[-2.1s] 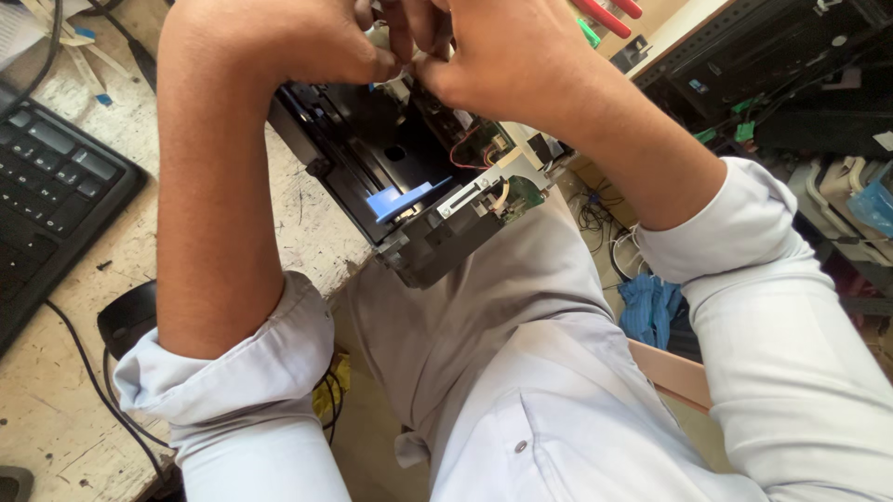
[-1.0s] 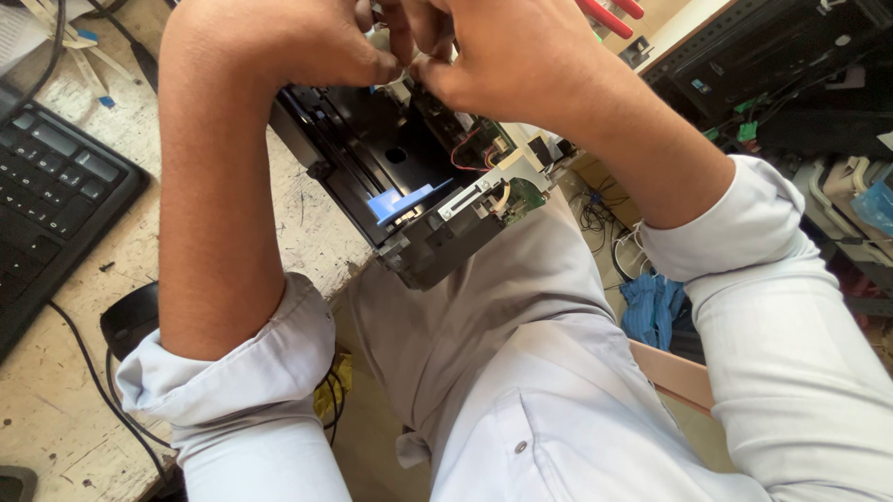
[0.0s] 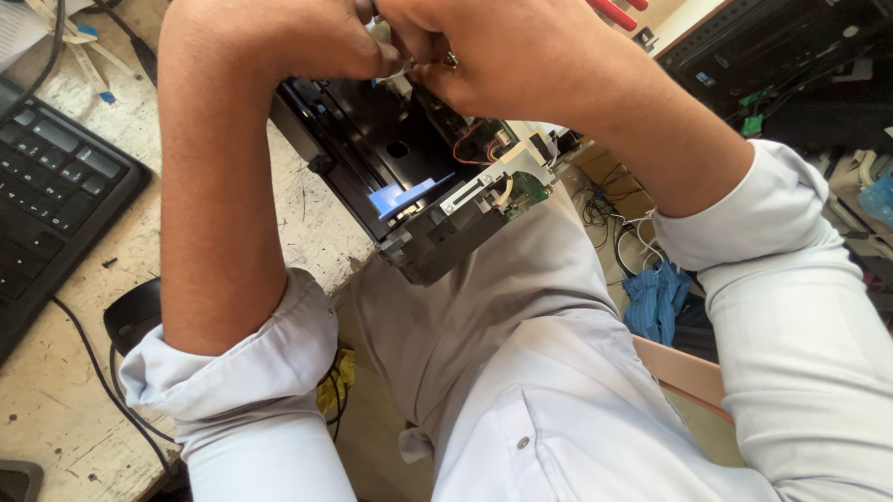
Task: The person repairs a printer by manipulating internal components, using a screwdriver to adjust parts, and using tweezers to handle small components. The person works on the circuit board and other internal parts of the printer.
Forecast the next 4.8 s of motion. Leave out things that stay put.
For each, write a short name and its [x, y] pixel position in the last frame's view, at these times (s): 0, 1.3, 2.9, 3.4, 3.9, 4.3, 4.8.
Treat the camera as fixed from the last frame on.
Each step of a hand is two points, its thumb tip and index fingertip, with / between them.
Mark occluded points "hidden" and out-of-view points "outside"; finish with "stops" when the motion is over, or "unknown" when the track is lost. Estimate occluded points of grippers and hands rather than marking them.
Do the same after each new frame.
black computer mouse: [137, 315] [137, 315] [137, 315] [137, 315] [119, 321] [121, 329] [124, 330]
white plastic printer gear assembly: [395, 67] [401, 67] [362, 52] [351, 48] [347, 44] [346, 42] [346, 52]
left hand: [380, 46]/[372, 32] [378, 66]/[364, 35] [319, 85]/[392, 63] [325, 77]/[384, 57] [320, 79]/[377, 52] [319, 76]/[375, 49] [323, 80]/[380, 55]
right hand: [434, 62]/[437, 55] [439, 64]/[457, 50] [674, 86]/[635, 76] [282, 416]/[228, 426] [178, 397]/[107, 382] [192, 411]/[128, 403] [233, 372]/[191, 366]

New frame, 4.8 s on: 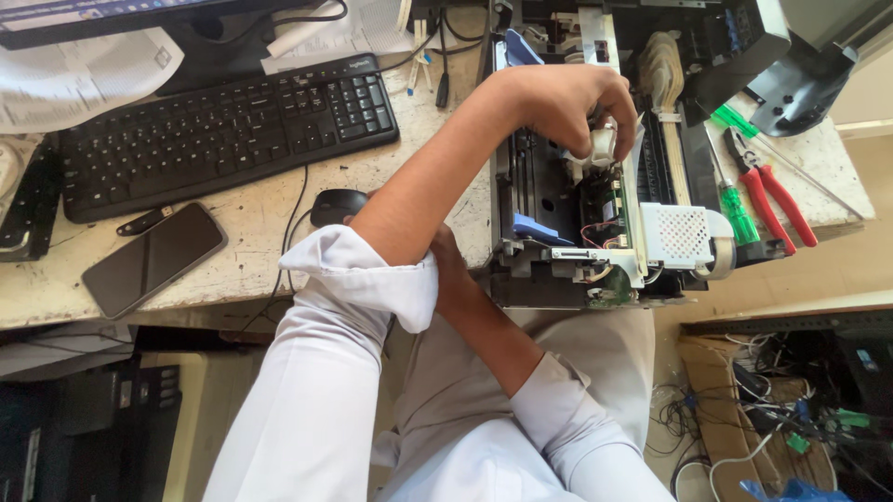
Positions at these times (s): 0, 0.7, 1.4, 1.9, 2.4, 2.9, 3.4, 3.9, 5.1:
short green-handled screwdriver: [730, 198] [730, 198] [730, 198] [769, 189] [727, 169] [655, 134] [636, 144] stops
metal tweezers: hidden hidden [865, 294] [818, 246] [768, 232] [677, 206] [652, 225] [648, 225] [638, 233]
white plastic printer gear assembly: [600, 142] [598, 131] [613, 138] [607, 135] [616, 137] [613, 134] [616, 136] [618, 136] [625, 136]
left hand: [574, 149]/[619, 156] [573, 139]/[615, 144] [588, 147]/[634, 153] [581, 141]/[623, 151] [580, 138]/[636, 148] [588, 142]/[639, 149] [592, 147]/[640, 149] stops
right hand: [380, 270]/[368, 246] [387, 280]/[378, 262] [821, 264]/[844, 267] [777, 228]/[812, 220] unknown

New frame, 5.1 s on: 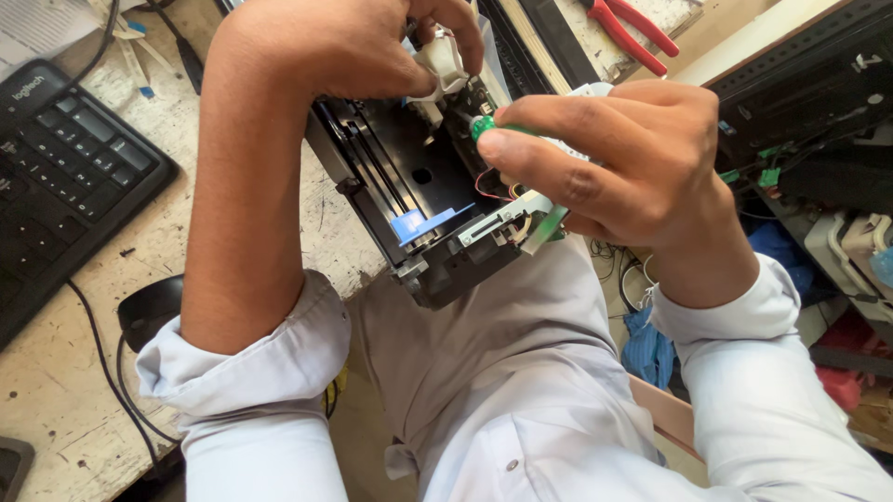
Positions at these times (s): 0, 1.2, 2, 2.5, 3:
short green-handled screwdriver: [484, 128] [493, 128] [503, 132] [497, 135] [508, 142]
metal tweezers: [544, 230] [543, 234] [550, 236] [544, 243] [561, 251]
left hand: [412, 88]/[471, 61] [426, 92]/[473, 62] stops
right hand: [520, 189]/[488, 140] [511, 145]/[477, 150] [531, 146]/[489, 150] [523, 158]/[489, 161] [528, 173]/[500, 166]

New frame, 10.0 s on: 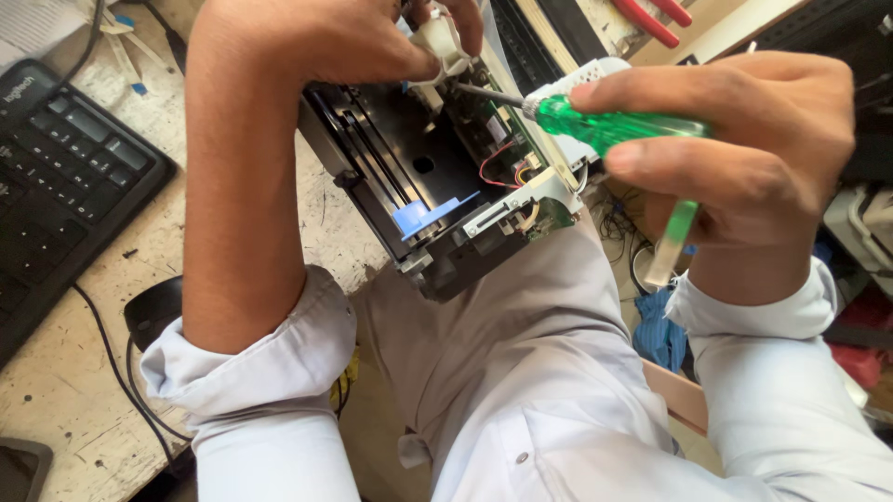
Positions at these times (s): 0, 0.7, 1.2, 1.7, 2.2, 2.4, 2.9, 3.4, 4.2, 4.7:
short green-handled screwdriver: [565, 114] [581, 99] [665, 52] [664, 25] [598, 11] stops
metal tweezers: [671, 243] [744, 219] [840, 181] [844, 86] [846, 33] [850, 17] [588, 102] hidden hidden hidden
black computer mouse: [155, 310] [155, 310] [155, 310] [155, 310] [155, 310] [155, 310] [155, 310] [155, 310] [151, 334] [147, 336]
white plastic printer gear assembly: hidden hidden [433, 48] [423, 50] [420, 46] [419, 43] [421, 60] [399, 55] [391, 54] [393, 48]
right hand: [595, 184]/[623, 148] [681, 203]/[728, 119] [720, 88]/outside [682, 50]/[714, 33] outside/[760, 5] outside/[824, 28] [497, 110]/[501, 65] [555, 288]/[546, 276] [249, 345]/[199, 346] [247, 352]/[203, 351]

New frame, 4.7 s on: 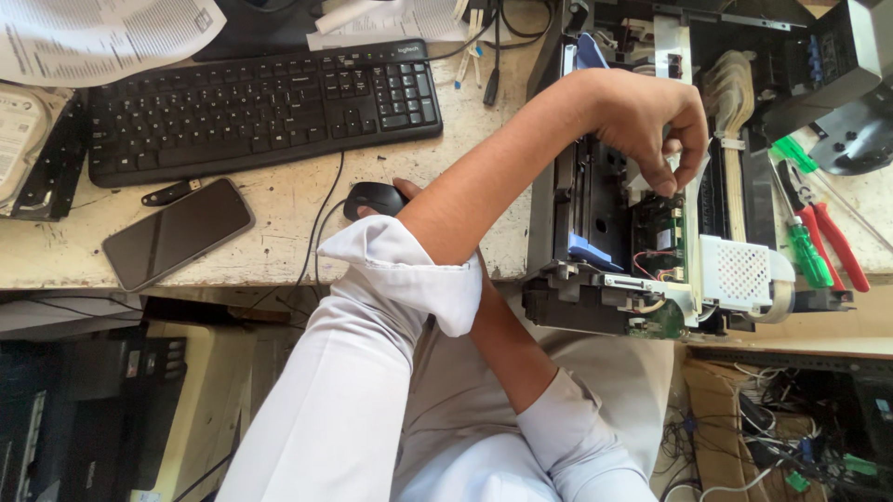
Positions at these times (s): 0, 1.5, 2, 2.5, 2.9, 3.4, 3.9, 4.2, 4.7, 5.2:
metal tweezers: hidden hidden [669, 399] [741, 258] [738, 260] [758, 205] [796, 189] [787, 192] stops
white plastic printer gear assembly: [661, 163] [667, 163] [675, 172] [676, 176] [675, 179] [663, 174] stops
left hand: [657, 198]/[673, 188] [658, 202]/[676, 193] [662, 211]/[681, 205] [665, 214]/[681, 208] [656, 208]/[678, 205] [651, 211]/[679, 194] [649, 210]/[667, 203] stops
right hand: [396, 263]/[380, 239] [411, 294]/[409, 272] outside/[676, 424] [655, 277]/[671, 256] [677, 253]/[671, 221] [703, 212]/[719, 194] [711, 198]/[729, 189] stops

